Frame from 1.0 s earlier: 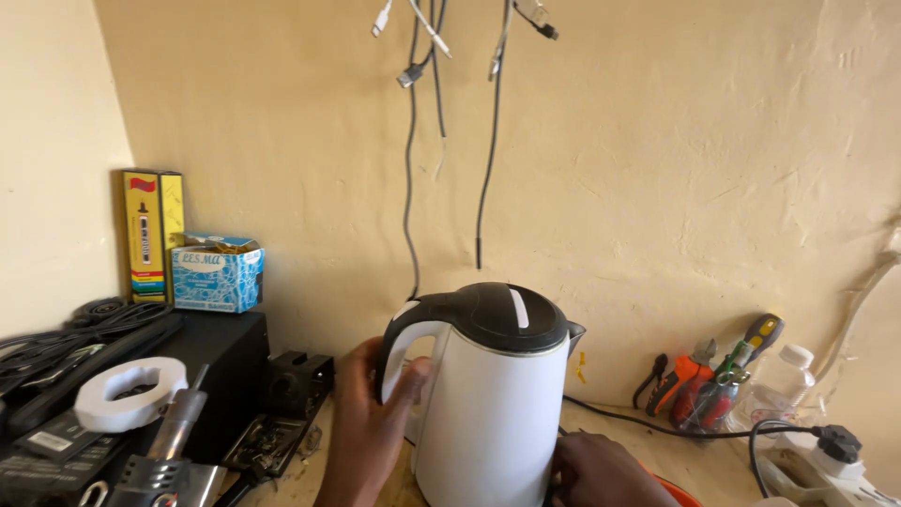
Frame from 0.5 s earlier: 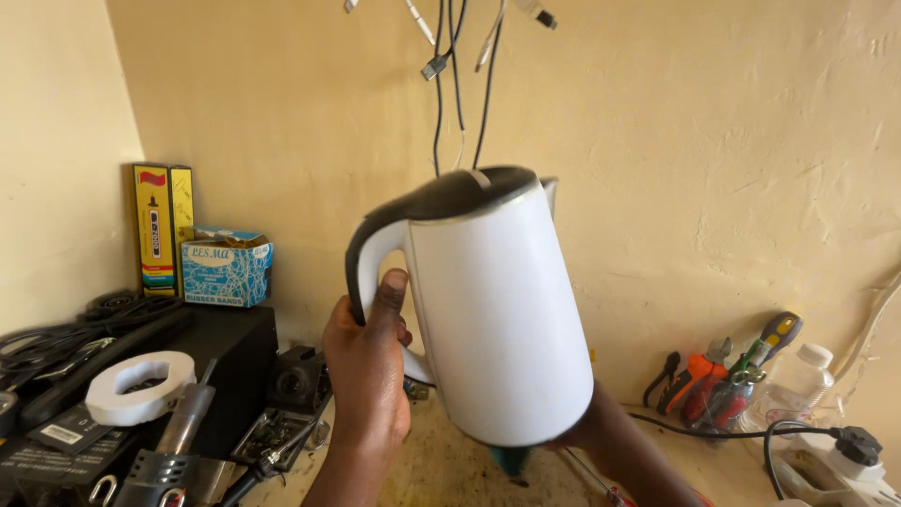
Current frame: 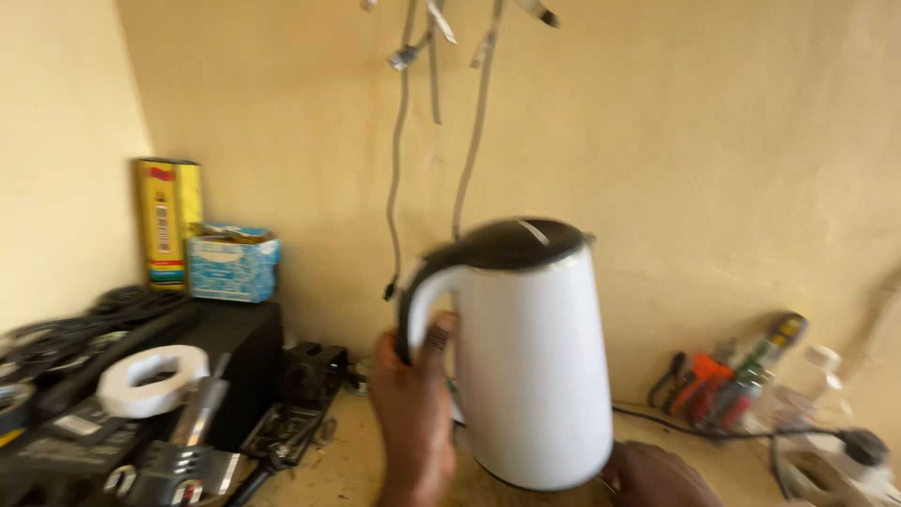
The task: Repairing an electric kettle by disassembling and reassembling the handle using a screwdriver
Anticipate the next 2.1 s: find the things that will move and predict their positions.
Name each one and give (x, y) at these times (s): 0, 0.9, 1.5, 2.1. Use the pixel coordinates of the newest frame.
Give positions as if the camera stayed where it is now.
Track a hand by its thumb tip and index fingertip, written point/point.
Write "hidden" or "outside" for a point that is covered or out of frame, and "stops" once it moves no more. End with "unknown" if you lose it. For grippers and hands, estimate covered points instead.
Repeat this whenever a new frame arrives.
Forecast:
white electric kettle with black lid: (521, 355) (536, 380) (540, 381) (538, 389)
red-handled screwdriver: hidden (850, 278) (752, 343) hidden
left hand: (445, 319)/(433, 342) (482, 350)/(455, 365) (483, 352)/(459, 357) (442, 366)/(453, 361)
right hand: (622, 495)/(610, 480) (843, 250)/(896, 233) (752, 291)/(793, 274) outside

